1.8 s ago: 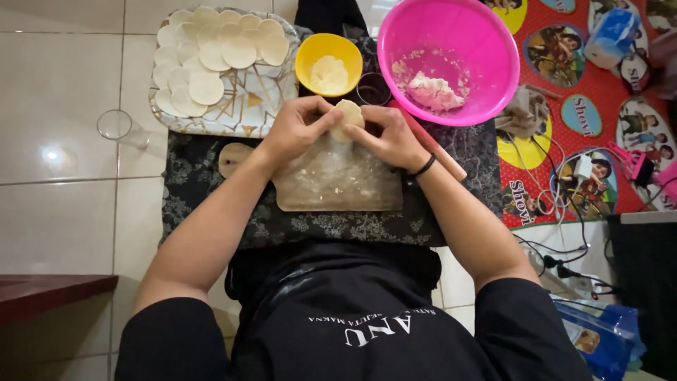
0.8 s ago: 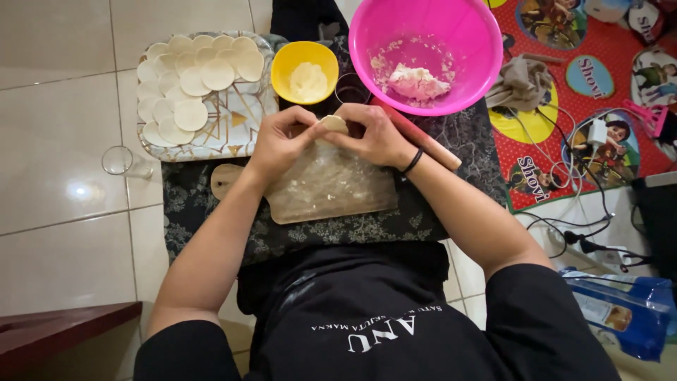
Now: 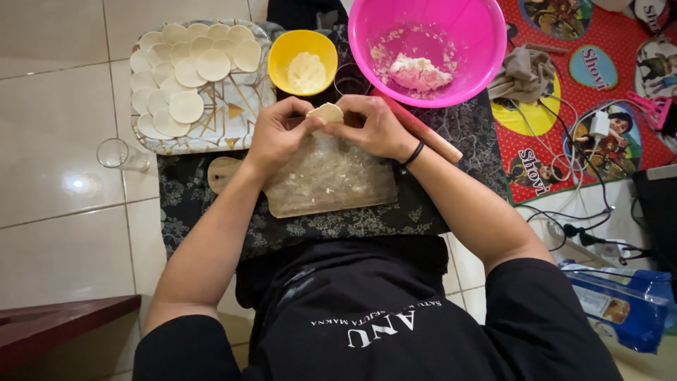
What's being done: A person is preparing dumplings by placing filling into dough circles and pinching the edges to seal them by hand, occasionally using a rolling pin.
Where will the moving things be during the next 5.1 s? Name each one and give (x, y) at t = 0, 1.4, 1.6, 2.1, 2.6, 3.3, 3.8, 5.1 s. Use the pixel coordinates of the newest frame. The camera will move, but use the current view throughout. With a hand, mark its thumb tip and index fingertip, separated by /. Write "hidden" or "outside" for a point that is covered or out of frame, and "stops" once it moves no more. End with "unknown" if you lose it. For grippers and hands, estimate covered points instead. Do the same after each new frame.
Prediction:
round dough wrapper: (326, 114) (325, 116) (321, 113) (324, 117) (324, 115) (325, 118) (326, 123) (322, 132)
left hand: (325, 121)/(317, 117) (338, 129)/(326, 117) (329, 122)/(321, 115) (339, 129)/(327, 117) (328, 118)/(323, 118) (321, 112)/(323, 114) (321, 112)/(323, 112) (329, 118)/(328, 110)
right hand: (321, 132)/(329, 124) (319, 129)/(332, 128) (316, 135)/(331, 132) (317, 137)/(334, 141) (326, 137)/(338, 144) (325, 124)/(337, 143) (325, 122)/(340, 142) (327, 122)/(343, 140)

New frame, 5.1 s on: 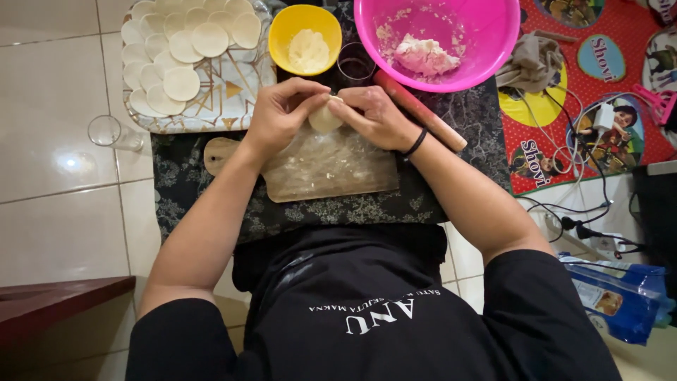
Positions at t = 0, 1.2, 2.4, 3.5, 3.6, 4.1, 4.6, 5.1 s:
round dough wrapper: (325, 113) (326, 114) (330, 103) (335, 102) (333, 101) stops
left hand: (333, 98)/(332, 90) (332, 103)/(327, 99) (328, 96)/(321, 93) (328, 100)/(318, 96) (327, 99)/(317, 94) (330, 99)/(321, 87) (332, 103)/(323, 97) (337, 102)/(330, 85)
right hand: (331, 103)/(346, 123) (325, 116)/(341, 124) (327, 110)/(333, 108) (322, 113)/(329, 109) stops

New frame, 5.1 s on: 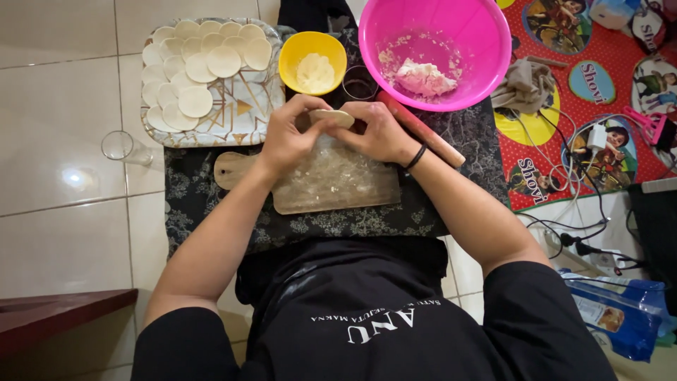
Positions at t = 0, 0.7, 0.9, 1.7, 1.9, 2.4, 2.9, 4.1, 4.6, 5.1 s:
left hand: (339, 121)/(333, 105) (424, 341)/(425, 337) (449, 308)/(452, 308) (340, 117)/(337, 109) (339, 118)/(332, 112) (336, 112)/(328, 109) (334, 111)/(331, 108) (329, 107)/(329, 106) (333, 110)/(334, 108) (333, 113)/(335, 112)
right hand: (327, 133)/(334, 129) (335, 134)/(344, 131) (336, 132)/(346, 128) (335, 134)/(340, 127) (338, 128)/(340, 120) (327, 124)/(342, 129) (327, 129)/(343, 131) (339, 115)/(354, 133) (339, 114)/(349, 131) (340, 117)/(343, 130)

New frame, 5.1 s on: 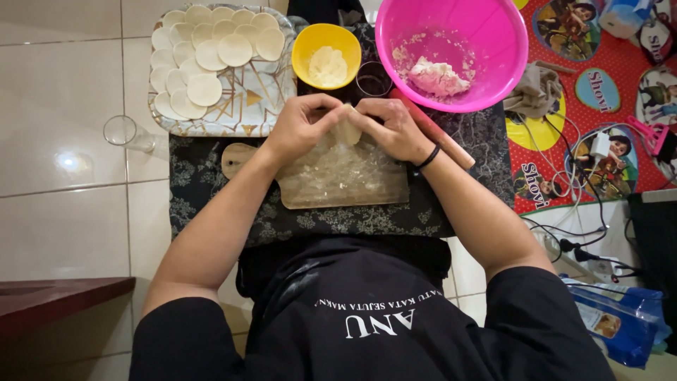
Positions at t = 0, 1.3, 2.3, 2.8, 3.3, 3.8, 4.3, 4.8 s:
round dough wrapper: (346, 125) (353, 117) (344, 107) (349, 110) (346, 113) stops
right hand: (351, 116)/(354, 129) (348, 120)/(351, 114) (342, 122)/(355, 128) (343, 127)/(356, 127) (340, 130)/(354, 134) (339, 132)/(346, 129) (341, 131)/(352, 135) (345, 129)/(361, 143)

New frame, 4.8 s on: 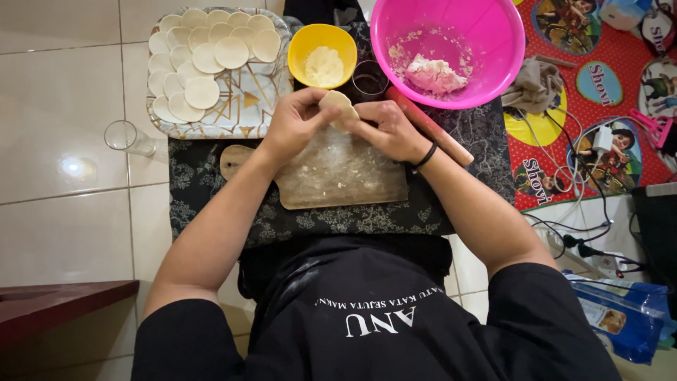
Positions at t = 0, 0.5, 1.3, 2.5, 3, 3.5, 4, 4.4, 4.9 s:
left hand: (347, 108)/(342, 101) (344, 110)/(338, 100) (348, 117)/(341, 114) (338, 105)/(339, 106) (345, 111)/(342, 111) (343, 108)/(339, 108) (348, 118)/(337, 120) (344, 114)/(338, 116) (344, 113)/(338, 110)
right hand: (343, 127)/(359, 141) (350, 115)/(365, 131) (335, 131)/(355, 136) (345, 125)/(351, 138) (345, 124)/(352, 132) (348, 118)/(354, 120) (342, 119)/(351, 121) (339, 123)/(349, 124) (341, 118)/(351, 118)

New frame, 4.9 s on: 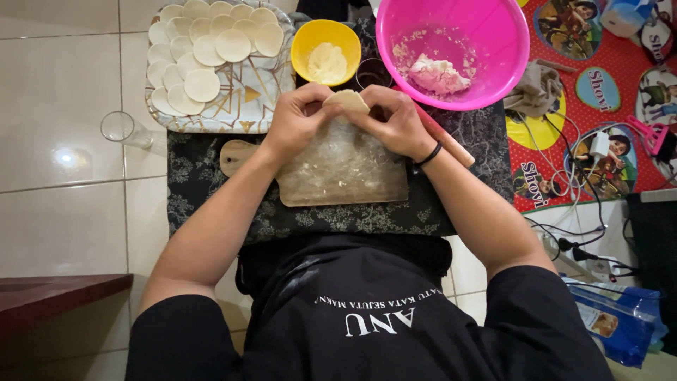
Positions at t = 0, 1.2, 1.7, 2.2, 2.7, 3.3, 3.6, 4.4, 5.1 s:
round dough wrapper: (346, 104) (353, 117) (342, 101) (343, 113) stops
right hand: (344, 116)/(354, 116) (342, 133)/(346, 129) (345, 121)/(358, 127) (348, 123)/(356, 137) (349, 120)/(359, 137) (354, 109)/(352, 112) (354, 109)/(351, 108) (350, 113)/(350, 112) (345, 115)/(347, 114)

